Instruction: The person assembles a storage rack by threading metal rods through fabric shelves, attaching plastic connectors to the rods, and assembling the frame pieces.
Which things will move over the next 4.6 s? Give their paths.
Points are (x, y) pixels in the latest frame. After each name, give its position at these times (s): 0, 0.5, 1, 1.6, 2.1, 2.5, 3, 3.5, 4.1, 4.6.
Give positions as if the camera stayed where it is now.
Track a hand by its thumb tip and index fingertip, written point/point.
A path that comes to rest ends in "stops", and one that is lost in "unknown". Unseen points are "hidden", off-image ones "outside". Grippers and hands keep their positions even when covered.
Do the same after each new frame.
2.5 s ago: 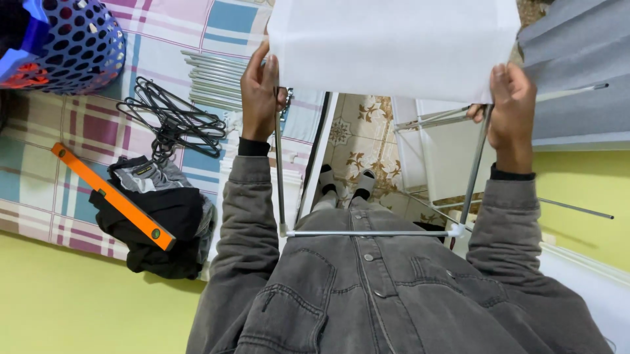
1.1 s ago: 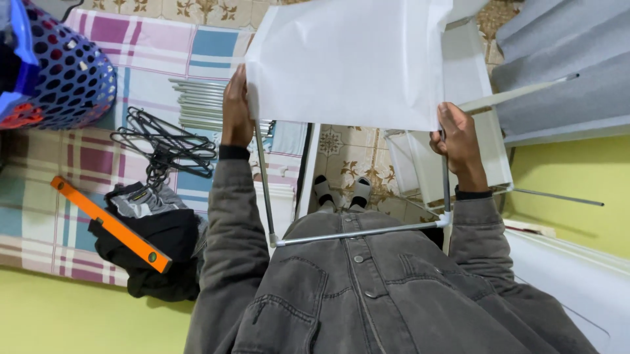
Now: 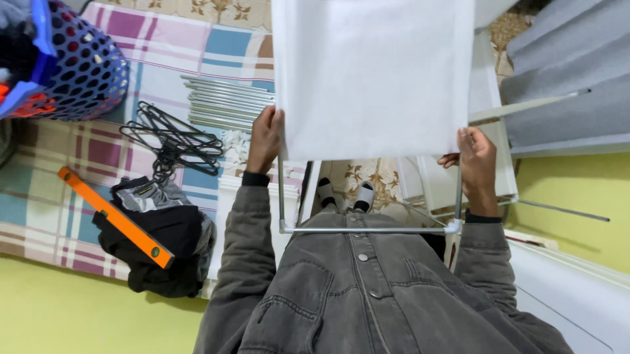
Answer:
white fabric shelf on metal rod frame: (372, 81) (357, 143) (363, 95) (364, 94) (328, 141) (303, 146) (293, 166) (301, 183) (293, 151) (291, 124)
left hand: (279, 110)/(287, 112) (279, 177)/(282, 173) (274, 142)/(281, 136) (216, 113)/(234, 91) (209, 155)/(223, 152) (236, 197)/(244, 199) (225, 225)/(238, 222) (225, 211)/(231, 201) (276, 188)/(272, 186) (282, 171)/(270, 167)
right hand: (461, 129)/(451, 137) (447, 188)/(441, 188) (467, 141)/(465, 131) (473, 129)/(467, 119) (408, 150)/(411, 135) (370, 123)/(383, 92) (334, 111)/(338, 90) (356, 124)/(354, 119) (358, 127)/(365, 127) (352, 131)/(362, 126)

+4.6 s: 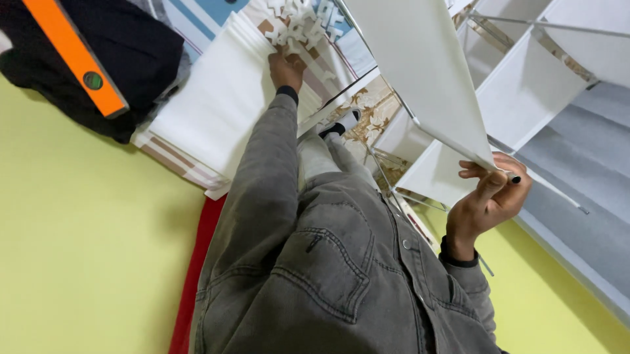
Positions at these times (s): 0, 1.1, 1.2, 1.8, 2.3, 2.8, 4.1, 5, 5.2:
white fabric shelf on metal rod frame: (418, 64) (475, 66) (493, 64) (524, 88) (478, 121) (457, 106) (443, 131) (411, 177) (416, 182)
white plastic connector: hidden (286, 64) (289, 61) (541, 208) (390, 102) (272, 39) (468, 150) (465, 176) (466, 181)
left hand: (299, 54)/(287, 34) (301, 59)/(295, 50) (302, 65)/(296, 58) (532, 216)/(577, 175) (381, 91)/(412, 69) (260, 16)/outside (461, 144)/(512, 119) (457, 188)/(459, 165) (459, 199)/(458, 175)
right hand: (501, 176)/(498, 163) (504, 177)/(496, 165) (505, 171)/(504, 162) (515, 195)/(527, 181) (543, 200)/(537, 183) (575, 195)/(553, 181) (495, 184)/(506, 171) (435, 193)/(448, 179) (432, 194)/(447, 181)

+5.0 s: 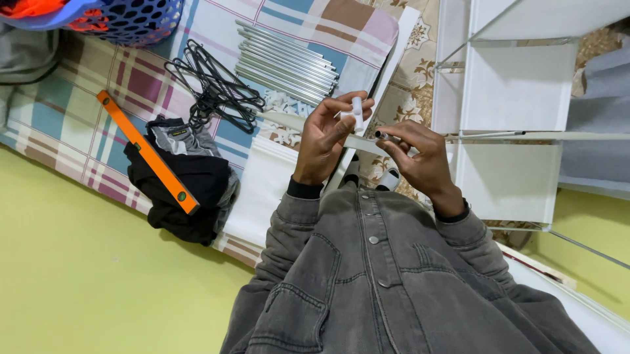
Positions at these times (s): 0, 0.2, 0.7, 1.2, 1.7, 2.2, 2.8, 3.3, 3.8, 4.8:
white fabric shelf on metal rod frame: (349, 141) (355, 143) (378, 141) (395, 142) (391, 144) (392, 144) (388, 142) (381, 142) (369, 149) (375, 139)
white plastic connector: (354, 112) (353, 113) (345, 122) (352, 124) (359, 124) (362, 137) (366, 133) (365, 133) (361, 138) (355, 128)
left hand: (350, 120)/(350, 110) (355, 125)/(350, 114) (347, 125)/(341, 115) (354, 133)/(349, 123) (357, 127)/(366, 120) (368, 140)/(368, 133) (373, 143)/(369, 140) (369, 140)/(368, 135) (365, 138)/(364, 133) (375, 131)/(361, 108)
right hand: (378, 144)/(377, 129) (376, 146)/(376, 130) (375, 153)/(373, 138) (376, 155)/(374, 139) (382, 156)/(383, 145) (383, 154)/(380, 140) (388, 149)/(384, 134) (385, 147)/(382, 132) (379, 147)/(374, 131) (371, 141)/(369, 130)

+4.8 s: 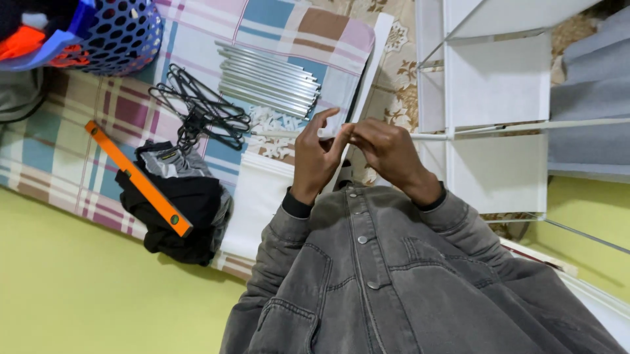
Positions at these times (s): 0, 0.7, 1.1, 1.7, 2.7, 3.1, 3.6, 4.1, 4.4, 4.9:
white fabric shelf on metal rod frame: (354, 136) (377, 114) (360, 120) (378, 127) (388, 125) (387, 125) (378, 132) (382, 121) (394, 105) (390, 102)
white plastic connector: (333, 128) (268, 115) (240, 122) (261, 130) (265, 129) (271, 138) (261, 134) (259, 125) (217, 138) (250, 115)
left hand: (352, 129)/(337, 108) (283, 108)/(289, 102) (250, 114)/(257, 113) (231, 109)/(275, 114) (232, 115)/(270, 117) (254, 117)/(280, 140) (269, 118)/(273, 113) (258, 102)/(269, 103) (211, 120)/(218, 118) (249, 124)/(245, 90)
right hand: (351, 139)/(347, 128) (478, 93)/(481, 84) (511, 91)/(476, 86) (520, 88)/(491, 109) (554, 88)/(511, 102) (553, 93)/(499, 102) (504, 85)/(494, 102) (520, 67)/(512, 84) (540, 65)/(529, 81) (542, 61)/(525, 82)

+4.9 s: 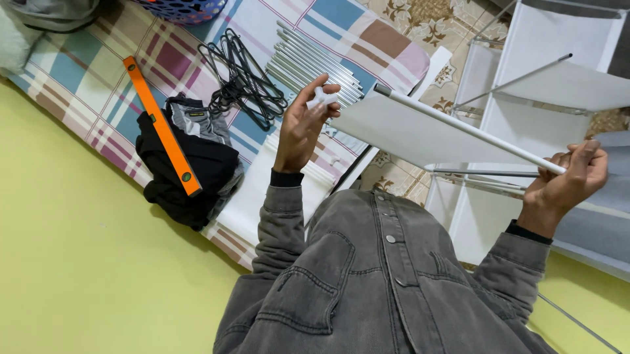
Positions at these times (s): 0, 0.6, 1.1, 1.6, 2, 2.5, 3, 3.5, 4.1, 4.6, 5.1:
white fabric shelf on metal rod frame: (438, 135) (432, 138) (432, 142) (433, 145) (430, 149) (419, 151) (426, 151) (441, 157) (442, 160) stops
white plastic connector: (322, 99) (328, 111) (340, 109) (335, 100) (339, 106) (340, 111) (337, 109) (344, 116) (345, 125) stops
left hand: (321, 106)/(324, 75) (347, 120)/(329, 106) (347, 118)/(344, 86) (320, 96)/(343, 88) (331, 103)/(346, 102) (336, 113)/(339, 108) (328, 102)/(338, 107) (339, 107)/(346, 120) (343, 113)/(345, 124) (343, 116)/(344, 130) (348, 113)/(349, 126)
right hand: (598, 144)/(573, 157) (586, 141)/(568, 153) (587, 142)/(573, 155) (588, 142)/(571, 156) (582, 146)/(566, 160) (602, 150)/(558, 150) (601, 149)/(565, 161) (597, 148)/(569, 164) (594, 149)/(566, 162) (598, 147)/(569, 165) (599, 155)/(569, 170)

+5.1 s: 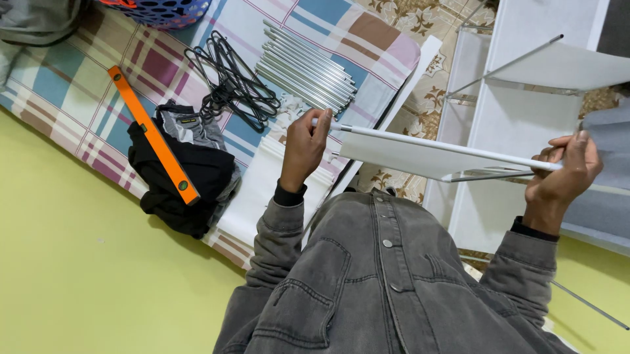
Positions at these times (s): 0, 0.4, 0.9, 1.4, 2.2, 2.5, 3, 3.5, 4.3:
white fabric shelf on metal rod frame: (431, 155) (430, 156) (423, 156) (437, 158) (435, 157) (433, 149) (438, 156) (411, 151) (289, 98)
white plastic connector: (328, 125) (329, 125) (328, 119) (337, 134) (330, 151) (325, 146) (334, 152) (322, 141) (304, 156)
left hand: (329, 110)/(331, 123) (330, 110)/(331, 122) (328, 102)/(329, 114) (334, 120)/(335, 128) (330, 126)/(332, 157) (324, 122)/(326, 152) (336, 130)/(336, 156) (333, 133)/(340, 141) (317, 157)/(315, 138)
right hand: (586, 135)/(557, 151) (590, 135)/(559, 148) (581, 141)/(552, 154) (590, 137)/(561, 152) (608, 137)/(573, 154) (606, 137)/(568, 155) (605, 134)/(571, 147) (542, 121)/(514, 125) (399, 146)/(397, 151)

